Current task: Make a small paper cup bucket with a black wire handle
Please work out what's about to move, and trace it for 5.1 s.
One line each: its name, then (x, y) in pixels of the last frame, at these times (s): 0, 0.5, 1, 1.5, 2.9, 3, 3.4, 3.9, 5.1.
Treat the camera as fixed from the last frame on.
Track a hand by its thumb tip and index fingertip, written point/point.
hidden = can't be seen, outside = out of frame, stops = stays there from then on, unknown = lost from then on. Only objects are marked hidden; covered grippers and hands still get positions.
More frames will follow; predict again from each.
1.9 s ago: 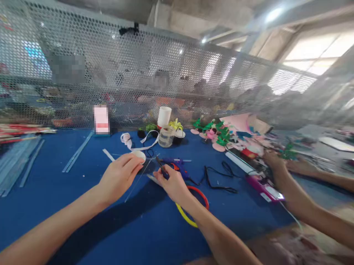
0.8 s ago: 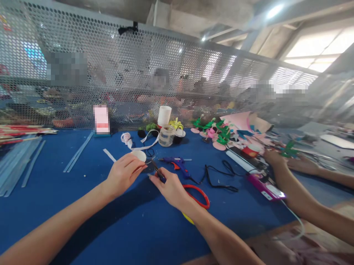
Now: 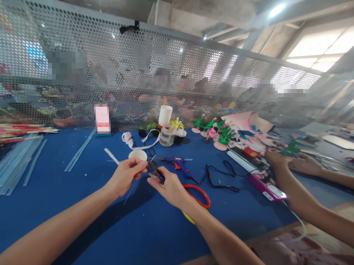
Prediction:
left hand: (149, 162)/(144, 167) (146, 170)/(151, 168) (148, 166)/(148, 166) (145, 169)/(150, 168) (148, 168)/(151, 166) (147, 166)/(149, 164) (151, 165)/(146, 169) (145, 166)/(150, 164) (145, 166)/(148, 163)
right hand: (149, 178)/(152, 175) (153, 172)/(156, 176) (151, 175)/(154, 180) (155, 171)/(157, 174) (152, 174)/(153, 177) stops

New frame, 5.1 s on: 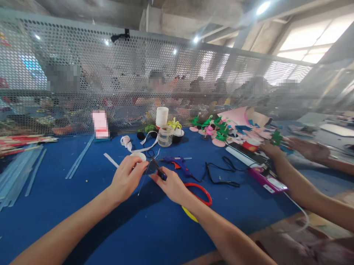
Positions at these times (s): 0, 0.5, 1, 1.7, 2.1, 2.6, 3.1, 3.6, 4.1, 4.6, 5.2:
thin wire: (148, 169) (146, 169) (147, 168) (148, 164) (147, 165) (146, 166) (147, 163) (147, 164) (149, 165) (151, 163) (152, 161)
left hand: (144, 167)/(147, 165) (148, 164)/(145, 170) (147, 168)/(147, 167) (143, 166)/(145, 164) (147, 162)/(147, 170) (146, 167)/(145, 169) (145, 169)/(142, 180) (148, 164)/(144, 170) (149, 166)/(145, 172) (145, 167)/(147, 165) (147, 166)/(143, 176)

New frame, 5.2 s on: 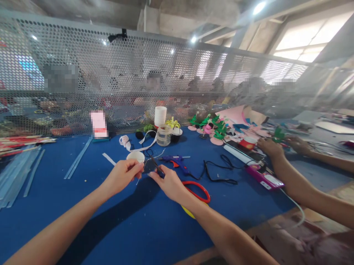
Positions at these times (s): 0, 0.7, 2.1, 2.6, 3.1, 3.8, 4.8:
thin wire: (150, 160) (148, 163) (147, 164) (147, 164) (149, 161) (148, 164) (146, 166)
left hand: (145, 165)/(141, 175) (146, 165)/(143, 169) (139, 171)/(139, 170) (141, 176)/(141, 172) (137, 163)/(132, 160) (140, 171)/(141, 170) (141, 179)/(143, 179)
right hand: (151, 172)/(154, 175) (151, 176)/(153, 176) (150, 177)/(151, 179) (149, 178)/(151, 179) (151, 176)/(153, 178) (150, 177)/(152, 178) (149, 179)/(151, 181)

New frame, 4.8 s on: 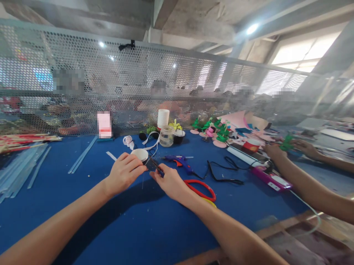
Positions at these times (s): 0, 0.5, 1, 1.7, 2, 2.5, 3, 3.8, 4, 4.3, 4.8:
left hand: (144, 168)/(146, 169) (142, 171)/(145, 171) (141, 171)/(145, 171) (147, 160)/(143, 165) (140, 158)/(143, 154) (147, 160)/(145, 166) (147, 164)/(145, 162) (145, 163)/(145, 161) (147, 166)/(145, 166) (147, 166)/(145, 166) (151, 163)/(145, 164)
right hand: (153, 172)/(154, 174) (148, 177)/(151, 175) (148, 178)/(151, 179) (152, 172)/(153, 175) stops

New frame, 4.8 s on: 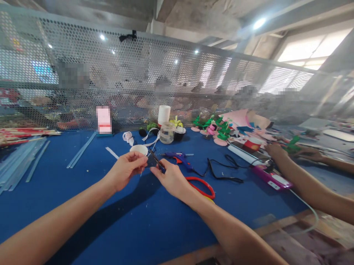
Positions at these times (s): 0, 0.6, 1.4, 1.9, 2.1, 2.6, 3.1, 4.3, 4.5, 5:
left hand: (150, 159)/(144, 160) (145, 162)/(148, 165) (150, 159)/(146, 163) (150, 159)/(146, 164) (149, 159)/(145, 163) (147, 157)/(145, 159) (146, 160)/(146, 159) (146, 156)/(145, 160) (145, 156)/(147, 152) (147, 156)/(144, 160)

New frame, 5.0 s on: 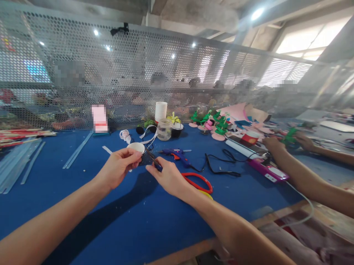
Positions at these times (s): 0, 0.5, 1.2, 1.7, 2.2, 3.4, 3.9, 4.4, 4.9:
left hand: (142, 154)/(139, 158) (139, 161)/(144, 155) (141, 162)/(144, 160) (143, 154)/(138, 157) (141, 160)/(139, 157) (143, 156)/(140, 161) (140, 159)/(142, 158) (144, 156)/(142, 160) (140, 161)/(140, 160)

